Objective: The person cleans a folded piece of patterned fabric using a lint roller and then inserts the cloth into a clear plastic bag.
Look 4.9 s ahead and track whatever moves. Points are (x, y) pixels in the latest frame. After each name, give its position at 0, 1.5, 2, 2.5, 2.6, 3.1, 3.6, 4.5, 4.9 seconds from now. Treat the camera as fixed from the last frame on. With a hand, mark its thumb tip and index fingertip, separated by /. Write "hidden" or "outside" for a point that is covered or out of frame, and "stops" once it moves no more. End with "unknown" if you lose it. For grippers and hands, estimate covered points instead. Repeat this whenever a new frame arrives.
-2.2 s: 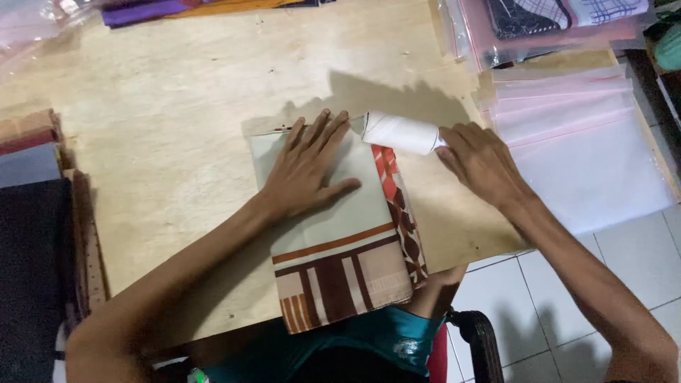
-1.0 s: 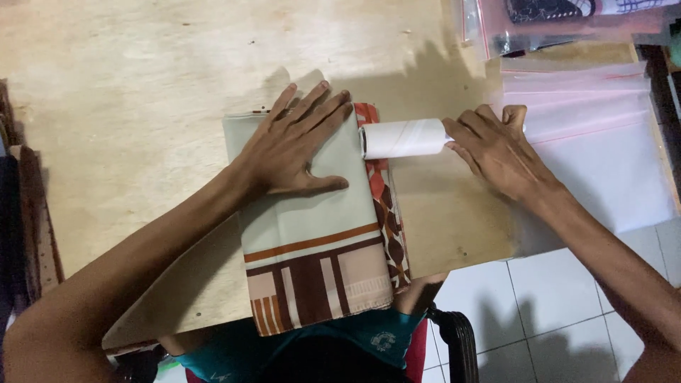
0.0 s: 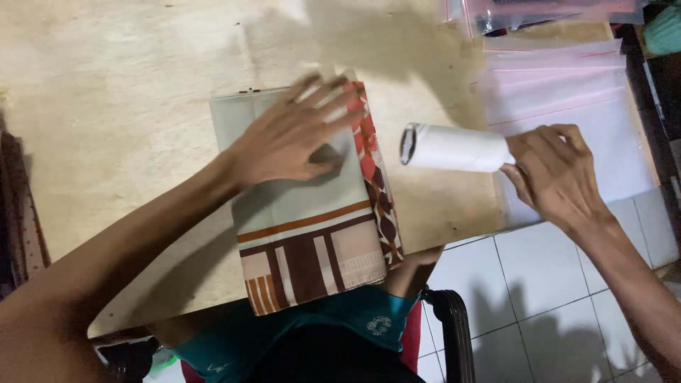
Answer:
white lint roller: (470, 150) (448, 219) (430, 200) (418, 145) (424, 135) (414, 130) (396, 45) (336, 55) (327, 32)
left hand: (339, 173)/(367, 113) (359, 184)/(376, 103) (368, 316)/(408, 278) (360, 308)/(403, 298) (366, 316)/(407, 288) (360, 298)/(401, 247) (360, 293)/(401, 247) (398, 241)/(403, 235) (388, 251)/(392, 249)
right hand: (500, 159)/(507, 147) (484, 224)/(476, 208) (467, 200)/(458, 190) (454, 144)/(448, 128) (466, 135)/(458, 120) (449, 132)/(444, 118) (424, 55)/(429, 40) (356, 91)/(368, 95) (343, 80)/(345, 80)

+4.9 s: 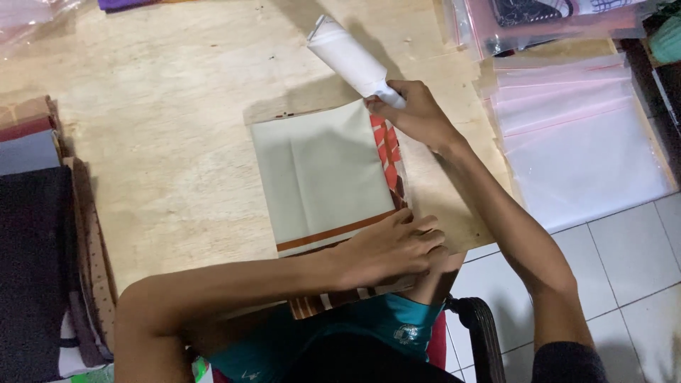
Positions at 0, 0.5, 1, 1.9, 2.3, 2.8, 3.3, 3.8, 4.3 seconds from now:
white lint roller: (354, 64) (344, 43) (329, 65) (339, 66) (441, 92) (425, 188) (406, 202) (401, 198) (394, 196)
left hand: (416, 259)/(419, 257) (399, 257)/(412, 252) (405, 281)/(401, 264) (375, 192)/(380, 185) (406, 179)/(409, 174) (353, 167)/(355, 133) (286, 122)/(283, 119) (285, 124)/(279, 120) (270, 122)/(269, 118)
right hand: (369, 104)/(370, 104) (351, 108)/(361, 98) (345, 117)/(350, 109) (355, 115)/(360, 119) (415, 159)/(434, 155) (396, 238)/(423, 230) (399, 252)/(417, 246) (399, 251)/(411, 246) (392, 249)/(407, 246)

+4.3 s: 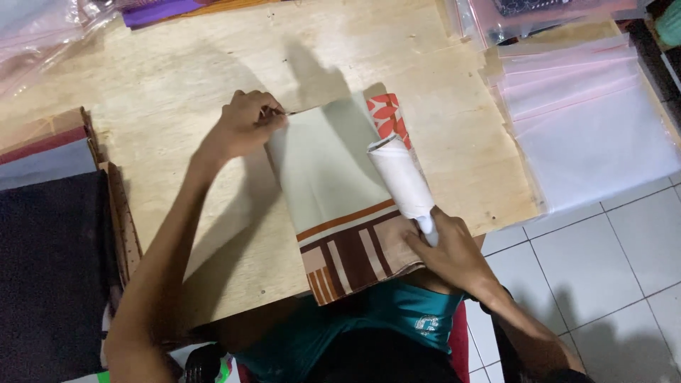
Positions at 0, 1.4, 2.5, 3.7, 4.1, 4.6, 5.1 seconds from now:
white lint roller: (405, 185) (445, 179) (483, 213) (415, 237) (390, 225) (481, 174) (429, 218)
folded cream and brown patterned fabric: (353, 197) (356, 194) (351, 202) (343, 203) stops
left hand: (283, 121)/(282, 118) (322, 301)/(340, 289) (389, 141)/(404, 144) (356, 150)/(362, 141) (379, 175)/(377, 146) (395, 250)/(419, 223) (380, 306)/(414, 271)
right hand: (406, 236)/(420, 232) (432, 225)/(452, 211) (445, 253)/(458, 259) (402, 263)/(416, 235) (389, 260)/(385, 259) (478, 209)/(493, 214) (462, 228)/(458, 215)

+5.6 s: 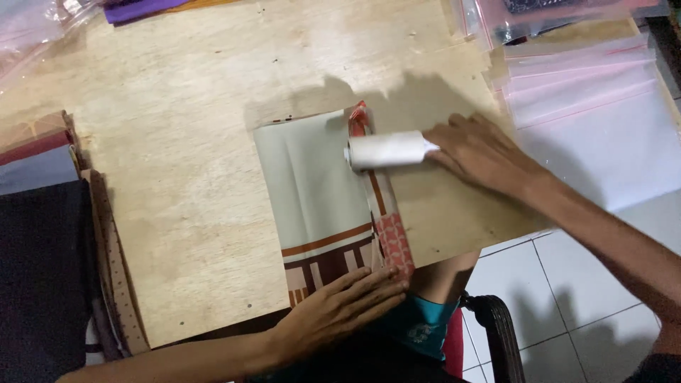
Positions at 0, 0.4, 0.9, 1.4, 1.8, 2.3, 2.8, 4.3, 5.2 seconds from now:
white lint roller: (398, 149) (386, 108) (439, 196) (444, 183) (443, 182) (447, 183) (410, 185) (377, 117) (347, 158)
folded cream and brown patterned fabric: (331, 211) (331, 211) (331, 211) (331, 210) (333, 210) (333, 209) (331, 213) (329, 213) (303, 262)
left hand: (353, 312)/(406, 298) (356, 316)/(407, 301) (363, 303)/(405, 278) (408, 286)/(441, 258) (419, 278)/(444, 249) (393, 279)/(429, 265) (376, 275)/(412, 271) (389, 281)/(416, 267) (274, 347)/(275, 347)
right hand: (430, 156)/(429, 148) (417, 113)/(423, 108) (481, 207)/(478, 197) (478, 201)/(467, 187) (477, 200)/(466, 185) (479, 202)/(470, 191) (444, 196)/(447, 187) (407, 124)/(408, 112) (363, 192)/(374, 185)

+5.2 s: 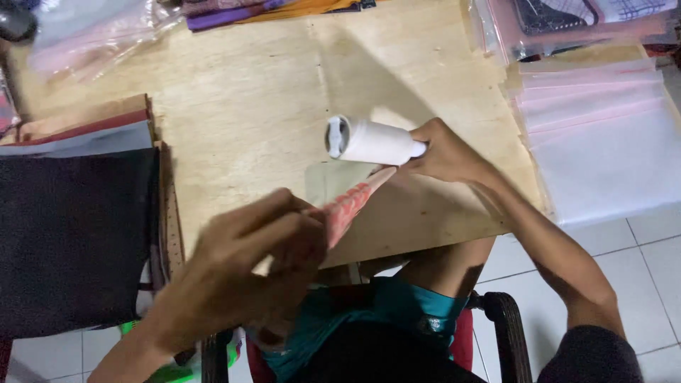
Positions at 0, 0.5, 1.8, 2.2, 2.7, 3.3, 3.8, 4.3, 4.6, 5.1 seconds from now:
white lint roller: (377, 143) (387, 89) (370, 185) (356, 212) (359, 195) (374, 193) (392, 204) (457, 180) (355, 153) (442, 122)
folded cream and brown patterned fabric: (335, 218) (346, 190) (341, 177) stops
left hand: (319, 245)/(322, 239) (257, 147)/(256, 133) (329, 185)/(320, 144) (317, 199)/(311, 161) (319, 197)/(310, 160) (318, 198)/(310, 160) (322, 198)/(310, 160) (322, 197)/(311, 158) (328, 162)/(318, 123) (329, 162)/(316, 123)
right hand: (389, 173)/(398, 167) (411, 134)/(412, 134) (382, 228)/(401, 210) (362, 254)/(365, 249) (367, 234)/(364, 231) (380, 235)/(383, 231) (389, 265)/(383, 256) (448, 230)/(441, 233) (365, 194)/(355, 191) (438, 162)/(429, 160)

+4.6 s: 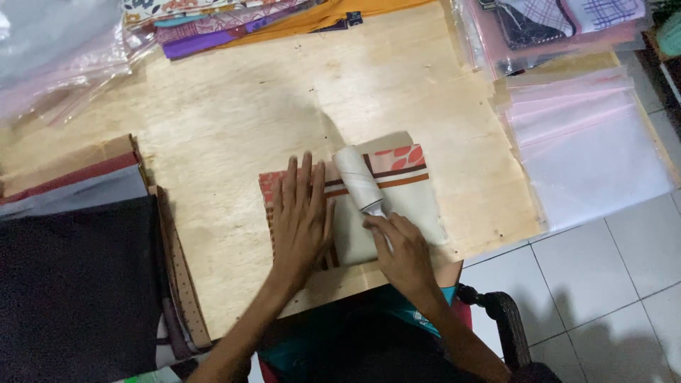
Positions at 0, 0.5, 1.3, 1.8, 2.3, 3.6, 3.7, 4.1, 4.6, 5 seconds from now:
white lint roller: (362, 186) (445, 152) (300, 164) (307, 191) (319, 273) (440, 230) (383, 247) (466, 227) (457, 220) (441, 223)
folded cream and brown patterned fabric: (351, 211) (351, 211) (351, 211) (340, 226) (351, 216) stops
left hand: (337, 199)/(324, 162) (336, 197)/(319, 158) (343, 290)/(339, 249) (289, 178)/(306, 172) (314, 174)/(318, 166) (327, 226)/(318, 191) (328, 226)/(318, 190) (338, 232)/(318, 193) (349, 238)/(339, 200) (349, 238)/(338, 199)
right hand: (376, 227)/(365, 223) (444, 190)/(434, 188) (329, 171)/(332, 159) (331, 199)/(335, 184) (368, 268)/(343, 256) (443, 282)/(422, 279) (395, 299)/(379, 295) (461, 275)/(449, 274) (456, 264)/(445, 256) (442, 267)/(428, 267)

